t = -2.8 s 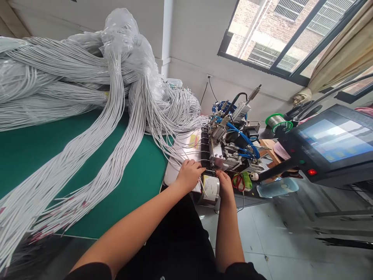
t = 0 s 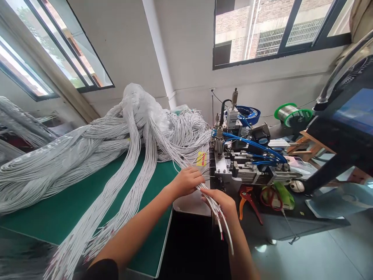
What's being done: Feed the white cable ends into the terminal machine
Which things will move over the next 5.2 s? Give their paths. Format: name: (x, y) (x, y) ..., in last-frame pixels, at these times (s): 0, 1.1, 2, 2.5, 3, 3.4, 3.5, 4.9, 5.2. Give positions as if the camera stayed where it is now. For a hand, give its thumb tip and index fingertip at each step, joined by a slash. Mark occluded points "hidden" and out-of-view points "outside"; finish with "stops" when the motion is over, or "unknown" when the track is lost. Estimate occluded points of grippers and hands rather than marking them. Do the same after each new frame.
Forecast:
bunch of white cables: (204, 189) (193, 199) (195, 198) (192, 194) stops
single white cable: hidden (221, 195) (220, 195) (216, 191) (216, 189) (217, 189) (217, 189) (207, 179) (207, 179)
left hand: (201, 182)/(202, 184) (207, 198)/(212, 193) (202, 201)/(209, 195) (198, 195)/(210, 190) (198, 194)/(209, 189) (198, 194)/(210, 188) (197, 194)/(209, 188) (200, 192)/(210, 188) (201, 195)/(211, 190)
right hand: (206, 200)/(201, 192) (231, 195)/(229, 193) (234, 197)/(232, 192) (225, 190)/(227, 191) (225, 189)/(227, 191) (226, 189)/(229, 193) (226, 189)/(229, 194) (220, 205)/(221, 204) (204, 209)/(203, 203)

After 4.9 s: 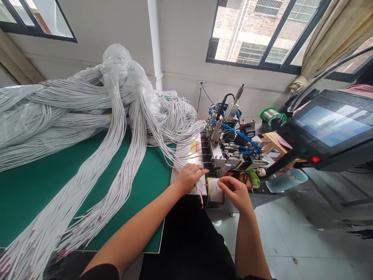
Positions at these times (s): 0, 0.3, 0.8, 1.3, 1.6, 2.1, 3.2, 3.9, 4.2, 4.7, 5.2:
left hand: (198, 175)/(207, 171) (199, 177)/(208, 173) (199, 171)/(202, 170) (201, 175)/(200, 177) (199, 176)/(201, 176) (196, 175)/(208, 174) (195, 176)/(205, 172) (195, 176)/(206, 172) (196, 174)/(207, 170) stops
right hand: (220, 184)/(218, 183) (209, 187)/(205, 183) (223, 173)/(221, 174) (223, 173)/(220, 171) (221, 174)/(218, 174) (220, 175)/(219, 175) (220, 174)/(219, 176) (220, 174)/(219, 177) (226, 172)/(226, 175) (220, 172)/(221, 176) (220, 172)/(221, 176)

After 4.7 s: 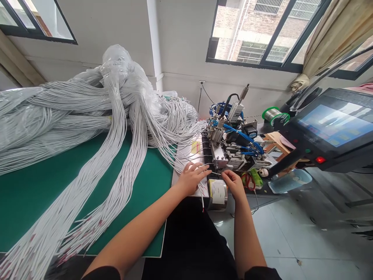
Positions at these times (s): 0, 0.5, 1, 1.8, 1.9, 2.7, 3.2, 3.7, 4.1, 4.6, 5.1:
single white cable: hidden hidden hidden hidden hidden hidden hidden (206, 182) (215, 175) (215, 175) (213, 177)
left hand: (196, 179)/(210, 171) (196, 181)/(210, 172) (195, 181)/(209, 171) (196, 178)/(209, 174) (197, 177)/(209, 174) (196, 179)/(207, 171) (201, 179)/(209, 172) (201, 181)/(208, 173) (204, 175)/(208, 171) (200, 176)/(204, 175) (201, 179)/(203, 178)
right hand: (222, 174)/(223, 178) (222, 173)/(223, 178) (222, 173)/(223, 177) (221, 174)/(224, 178) (221, 174)/(223, 178) (228, 178)/(227, 182) (206, 191)/(208, 195) (209, 185)/(208, 186) (225, 177)/(224, 178) (226, 175)/(226, 176) (224, 173)/(223, 176)

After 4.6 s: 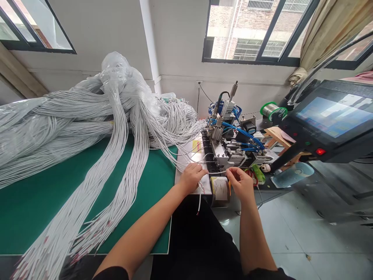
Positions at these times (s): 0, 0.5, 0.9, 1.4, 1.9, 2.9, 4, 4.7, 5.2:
bunch of white cables: (191, 176) (191, 178) (193, 177) (194, 176) (196, 175) (196, 178) (202, 172) stops
single white cable: (216, 173) (215, 175) (216, 176) (217, 172) (217, 172) (211, 162) hidden hidden hidden
single white cable: hidden hidden hidden hidden hidden (207, 187) (223, 169) (218, 170) (219, 170)
left hand: (202, 174)/(206, 173) (203, 177)/(206, 176) (206, 178)/(208, 177) (202, 173)/(212, 171) (203, 174)/(212, 171) (204, 174)/(212, 169) (216, 167)/(215, 169) (212, 171)/(212, 174) (210, 171)/(212, 174)
right hand: (227, 171)/(227, 173) (225, 169)/(224, 173) (225, 171)/(225, 175) (224, 170)/(226, 175) (224, 170)/(225, 176) (211, 191)/(209, 193) (233, 170)/(232, 173) (225, 168)/(224, 169) (225, 170)/(224, 172)

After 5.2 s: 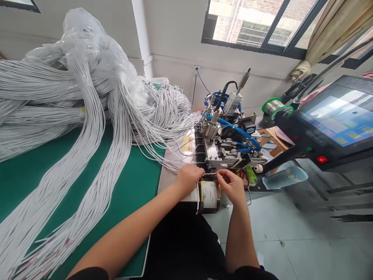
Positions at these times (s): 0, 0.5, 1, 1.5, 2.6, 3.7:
bunch of white cables: (188, 176) (189, 177) (189, 176) (189, 176) (187, 174) (179, 182)
single white cable: (210, 173) (211, 175) (211, 174) (210, 174) (201, 154) hidden
left hand: (200, 174)/(201, 177) (200, 174)/(206, 174) (202, 173)/(208, 174) (202, 173)/(207, 175) (195, 172)/(202, 165) (207, 208)/(219, 206)
right hand: (216, 174)/(216, 176) (215, 173)/(217, 179) (216, 173)/(216, 177) (215, 173)/(216, 179) (223, 178)/(222, 183) (174, 160)/(167, 166)

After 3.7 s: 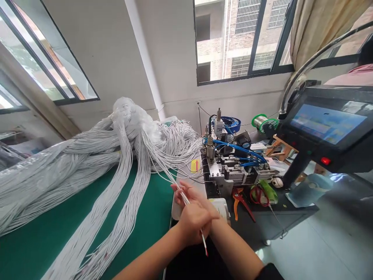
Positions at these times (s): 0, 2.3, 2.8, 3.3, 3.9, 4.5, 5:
bunch of white cables: (184, 198) (177, 186) (193, 191) (197, 198) (195, 197) (198, 198) (199, 199)
single white cable: hidden hidden hidden (216, 204) (216, 189) (214, 189) (217, 191)
left hand: (210, 220)/(220, 217) (153, 139)/(148, 140) (201, 201)/(209, 189) (209, 196)/(213, 192) (208, 194)/(211, 189) (208, 194)/(210, 193) (209, 195)/(214, 192)
right hand: (180, 180)/(175, 185) (188, 192)/(179, 198) (208, 202)/(202, 202) (218, 206)/(220, 210) (221, 188)/(222, 189) (219, 188)/(219, 186) (220, 190)/(222, 192)

